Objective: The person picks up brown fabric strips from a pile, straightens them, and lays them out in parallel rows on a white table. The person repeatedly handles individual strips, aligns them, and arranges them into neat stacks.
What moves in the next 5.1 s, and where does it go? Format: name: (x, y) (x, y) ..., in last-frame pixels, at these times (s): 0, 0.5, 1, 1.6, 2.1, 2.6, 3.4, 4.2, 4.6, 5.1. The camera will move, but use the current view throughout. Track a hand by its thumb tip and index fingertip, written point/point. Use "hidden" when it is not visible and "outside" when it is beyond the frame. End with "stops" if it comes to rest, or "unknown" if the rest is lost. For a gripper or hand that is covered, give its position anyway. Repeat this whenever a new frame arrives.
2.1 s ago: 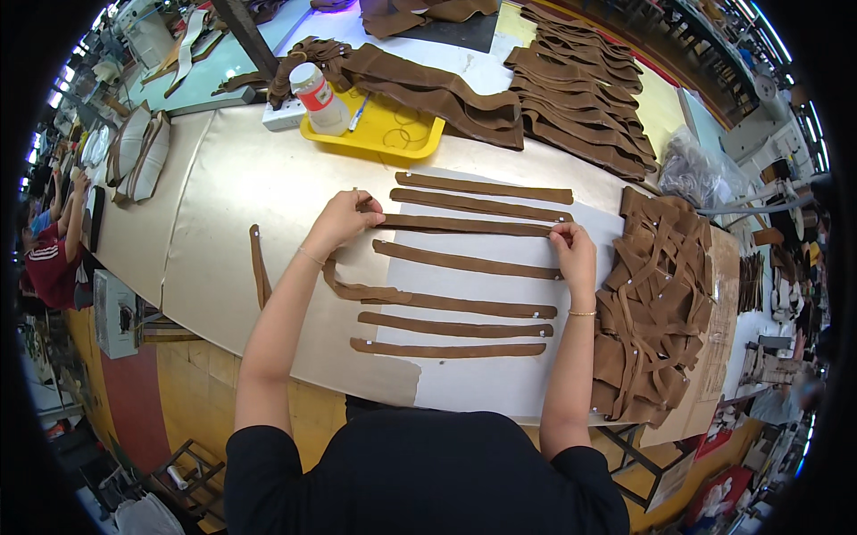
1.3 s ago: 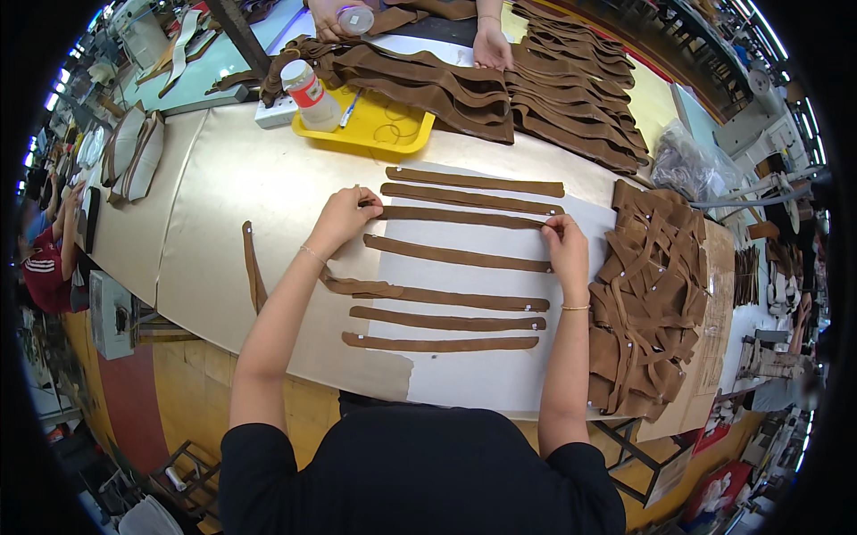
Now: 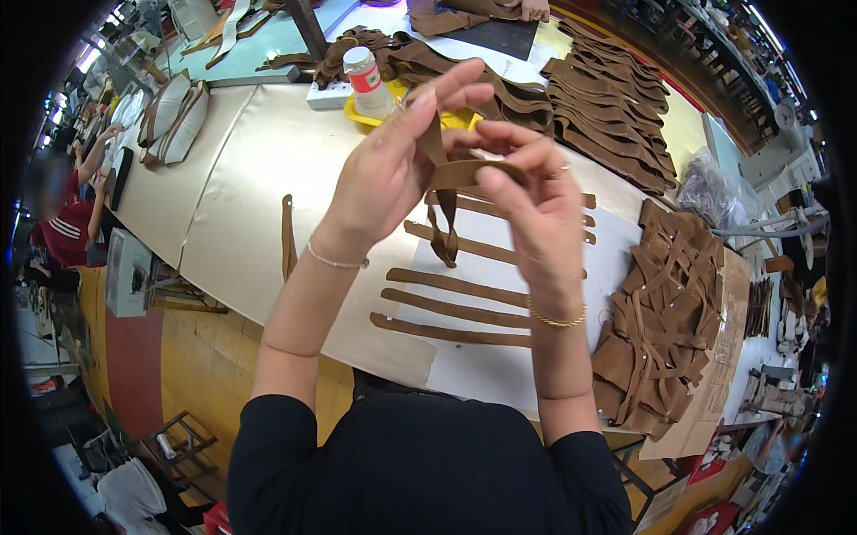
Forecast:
brown fabric strip: (437, 150) (459, 74) (376, 132) (564, 214) (510, 214) (503, 188) (540, 182) (566, 148) (547, 182) (630, 180)
brown fabric strip: (475, 173) (553, 198) (522, 265) (608, 251) (583, 169) (609, 222) (538, 172) (563, 140) (546, 186) (629, 183)
left hand: (418, 86)/(474, 70) outside (229, 49)/(281, 8) (528, 112)/(563, 139) (527, 185)/(523, 194) (517, 149)/(539, 140) (533, 132)/(567, 139) (557, 155)/(567, 162) (466, 221)/(478, 227) (517, 231)/(518, 228)
right hand: (486, 172)/(499, 172) (544, 159)/(542, 158) (514, 214)/(512, 209) (557, 193)/(559, 181) (561, 185)/(567, 180) (633, 175)/(621, 155) (571, 124)/(567, 114) (631, 87)/(641, 80) (680, 136)/(681, 101) (762, 106)/(750, 67)

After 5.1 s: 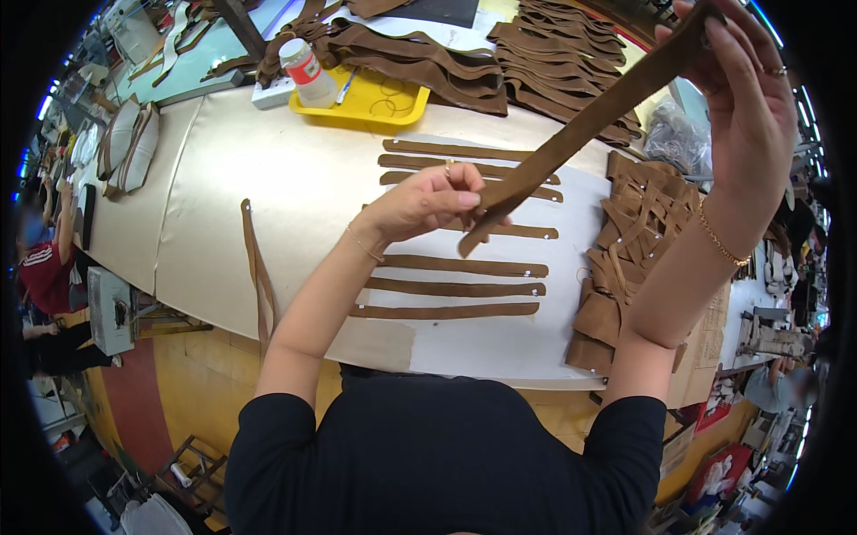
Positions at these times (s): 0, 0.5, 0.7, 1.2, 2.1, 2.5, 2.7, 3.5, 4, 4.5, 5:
brown fabric strip: (583, 127) (619, 102) (620, 103) (540, 148) (505, 140) stops
brown fabric strip: (585, 132) (625, 110) (622, 108) hidden hidden hidden hidden hidden hidden hidden hidden
brown fabric strip: (502, 230) (502, 230) (502, 230) (502, 230) (454, 217) (454, 219) (463, 217) (490, 239) (533, 222) (459, 234) (465, 217)
left hand: (473, 198)/(475, 195) (511, 191)/(509, 192) (487, 182)/(486, 185) (452, 136)/(453, 137) (364, 209)/(363, 195) (371, 219)/(364, 213) (378, 226)/(372, 209) (387, 224)/(391, 224) (504, 250)/(501, 244) (362, 231)/(363, 234) (370, 208)/(367, 207)

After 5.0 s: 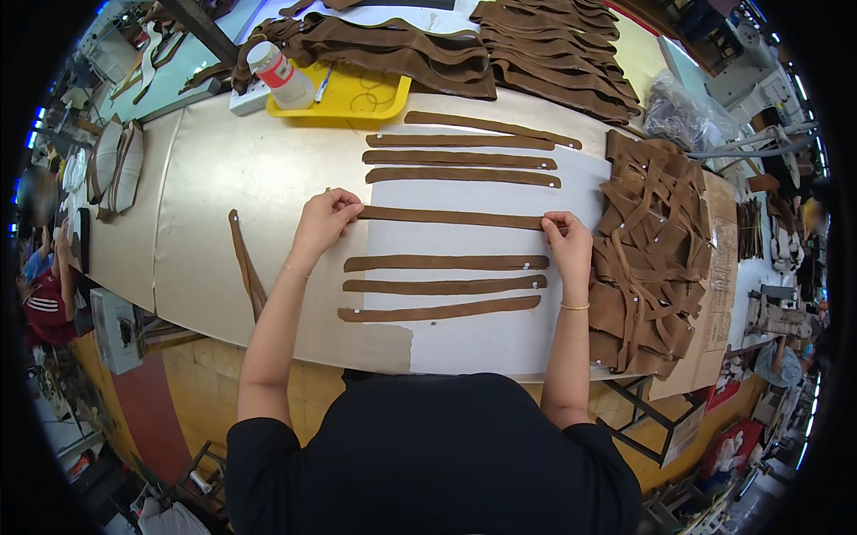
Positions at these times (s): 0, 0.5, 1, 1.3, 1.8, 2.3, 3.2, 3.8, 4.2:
brown fabric strip: (453, 217) (451, 218) (449, 218) (443, 218) (393, 225) (283, 251) (290, 255) stops
brown fabric strip: hidden hidden hidden hidden (405, 221) (298, 245) (302, 250) stops
left hand: (358, 208)/(356, 206) (358, 218)/(351, 205) (357, 219)/(354, 214) (356, 220)/(355, 215) (316, 256)/(312, 253) (299, 338)/(293, 334) (318, 339)/(310, 338) (317, 337)/(309, 344) (312, 338)/(305, 346)
right hand: (544, 222)/(548, 217) (544, 222)/(552, 218) (548, 222)/(553, 214) (546, 227)/(549, 217) (528, 196)/(527, 191) (326, 131)/(329, 122) (310, 153)/(313, 140) (304, 158)/(306, 148) (305, 155)/(309, 150)

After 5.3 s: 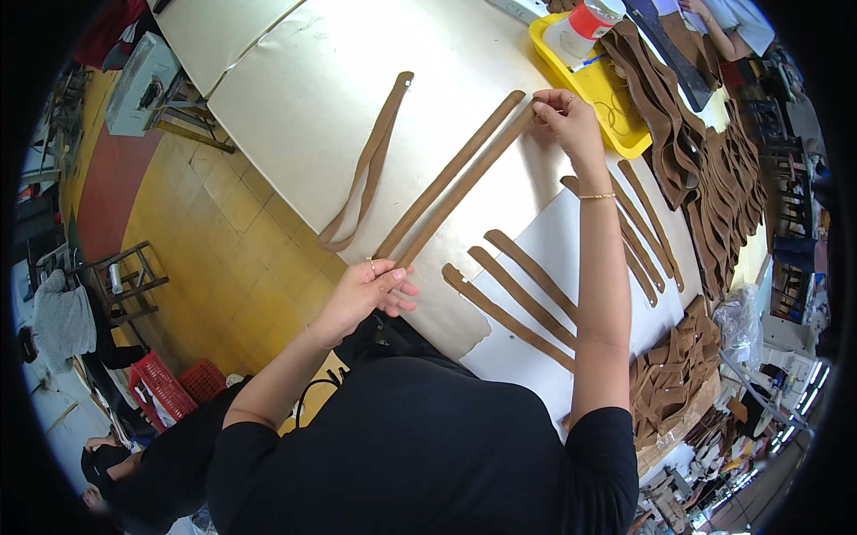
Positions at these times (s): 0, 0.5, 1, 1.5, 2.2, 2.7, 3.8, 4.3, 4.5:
brown fabric strip: (465, 183) (456, 192) (453, 198) stops
brown fabric strip: (375, 158) (375, 158) (369, 186) (380, 159) (470, 125) (404, 157) (382, 153) (401, 128) (407, 149)
brown fabric strip: (364, 156) (364, 156) (368, 159) (373, 161) (470, 129) (404, 157) (382, 150) (389, 126) (395, 139)
left hand: (403, 267)/(412, 277) (384, 255)/(364, 284) (404, 96)/(398, 84) (409, 84)/(414, 81) (382, 182)/(386, 182) (319, 74)/(322, 73) (449, 65)/(455, 39) (372, 181)/(383, 189) (353, 230)/(367, 230)
right hand: (537, 105)/(535, 98) (526, 100)/(543, 79) (555, 112)/(559, 102) (476, 90)/(479, 81) (596, 53)/(592, 49) (491, 232)/(488, 225) (448, 71)/(463, 46) (473, 44)/(466, 45) (474, 62)/(467, 64)

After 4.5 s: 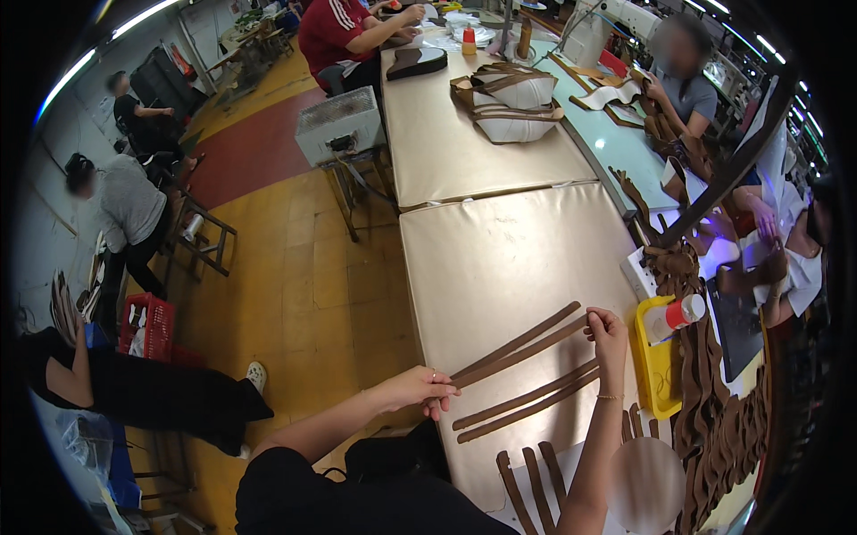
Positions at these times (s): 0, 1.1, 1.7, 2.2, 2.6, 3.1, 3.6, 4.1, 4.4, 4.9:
brown fabric strip: (520, 356) (513, 344) (525, 344) (538, 341) stops
brown fabric strip: (572, 489) (572, 489) (572, 489) (572, 489) (572, 489) (573, 506) (591, 516) (591, 488) (545, 394) (537, 369)
left hand: (452, 389)/(457, 394) (447, 385)/(419, 382) (469, 378)/(464, 368) (457, 360)/(443, 341) (528, 437)/(536, 426) (532, 440)/(535, 435) (565, 488)/(586, 460) (549, 493)/(557, 493) (464, 406)/(468, 406) (452, 390)/(446, 374)
right hand: (592, 313)/(586, 311) (575, 302)/(579, 302) (588, 305)/(588, 300) (624, 346)/(630, 335) (600, 462)/(603, 454) (626, 519)/(630, 513) (560, 479)/(582, 464) (655, 460)/(646, 453) (609, 358)/(601, 358) (609, 350)/(623, 340)

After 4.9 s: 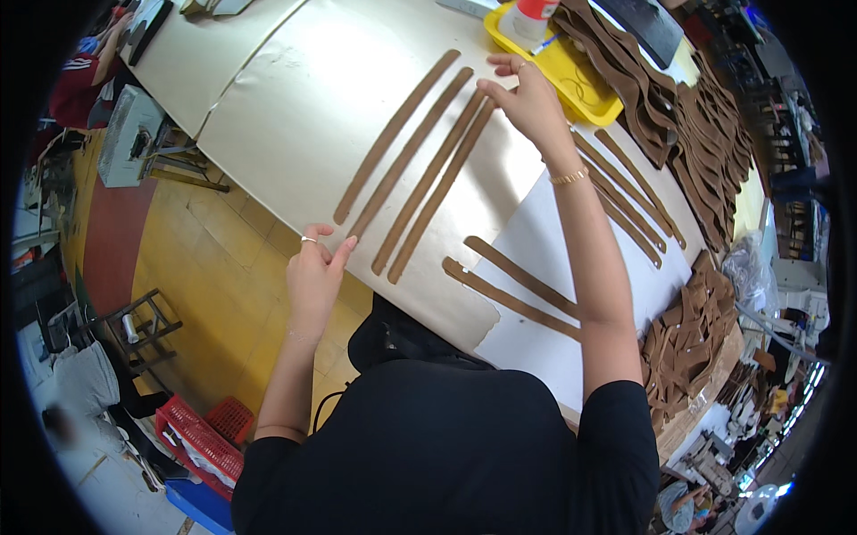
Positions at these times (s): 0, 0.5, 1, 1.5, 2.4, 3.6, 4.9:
brown fabric strip: (536, 285) (520, 275) (521, 285) (530, 287) (498, 174) stops
brown fabric strip: (518, 305) (518, 305) (518, 305) (518, 305) (518, 305) (515, 305) (548, 276)
left hand: (350, 244)/(335, 234) (467, 248)/(473, 230) (464, 248)/(466, 238) (488, 259)/(487, 241) (449, 264)/(458, 254) (422, 266)/(412, 245) (478, 243)/(474, 251)
right hand: (477, 84)/(489, 66) (517, 256)/(517, 248) (477, 272)/(485, 249) (491, 269)/(498, 256) (535, 106)/(525, 96) (448, 280)/(450, 271) (643, 306)/(642, 305)

